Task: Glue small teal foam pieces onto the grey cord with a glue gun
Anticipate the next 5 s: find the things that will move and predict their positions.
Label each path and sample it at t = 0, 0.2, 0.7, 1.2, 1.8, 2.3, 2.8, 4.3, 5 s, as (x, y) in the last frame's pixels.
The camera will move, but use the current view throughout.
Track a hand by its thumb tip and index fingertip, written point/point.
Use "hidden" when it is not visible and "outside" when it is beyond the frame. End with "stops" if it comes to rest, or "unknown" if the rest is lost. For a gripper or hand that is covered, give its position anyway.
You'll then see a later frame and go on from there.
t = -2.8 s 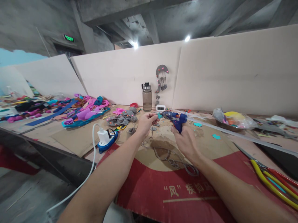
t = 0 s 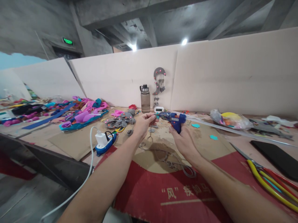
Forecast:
blue hot glue gun: (175, 119) (175, 119) (176, 119) (177, 118) (176, 118) (173, 120) hidden (171, 130) (171, 130)
small teal foam piece: (157, 116) (157, 117) (157, 116) (157, 116) (155, 114) (156, 115) (154, 114) (169, 120) (171, 122)
grey cord: (166, 161) (166, 161) (166, 162) (166, 161) (166, 161) (166, 161) (166, 161) (175, 159) (175, 161)
left hand: (157, 116)/(155, 116) (157, 116)/(155, 116) (157, 116)/(155, 116) (157, 116)/(155, 117) (155, 115)/(152, 115) (156, 115)/(154, 116) (153, 115)/(151, 115) (168, 120)/(166, 120) (169, 122)/(168, 123)

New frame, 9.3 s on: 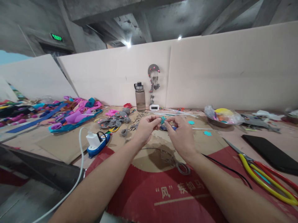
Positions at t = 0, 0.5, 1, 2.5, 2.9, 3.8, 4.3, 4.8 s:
small teal foam piece: (163, 120) (163, 120) (164, 120) (163, 124) (163, 124) (162, 127) stops
grey cord: (169, 159) (170, 159) (170, 159) (170, 158) (170, 158) (170, 159) (171, 157) (167, 153)
left hand: (163, 119)/(161, 120) (163, 120)/(160, 121) (163, 120)/(161, 122) (163, 122)/(161, 123) (163, 123)/(161, 124) (162, 124)/(161, 125) (162, 125)/(161, 127) (162, 126)/(161, 128)

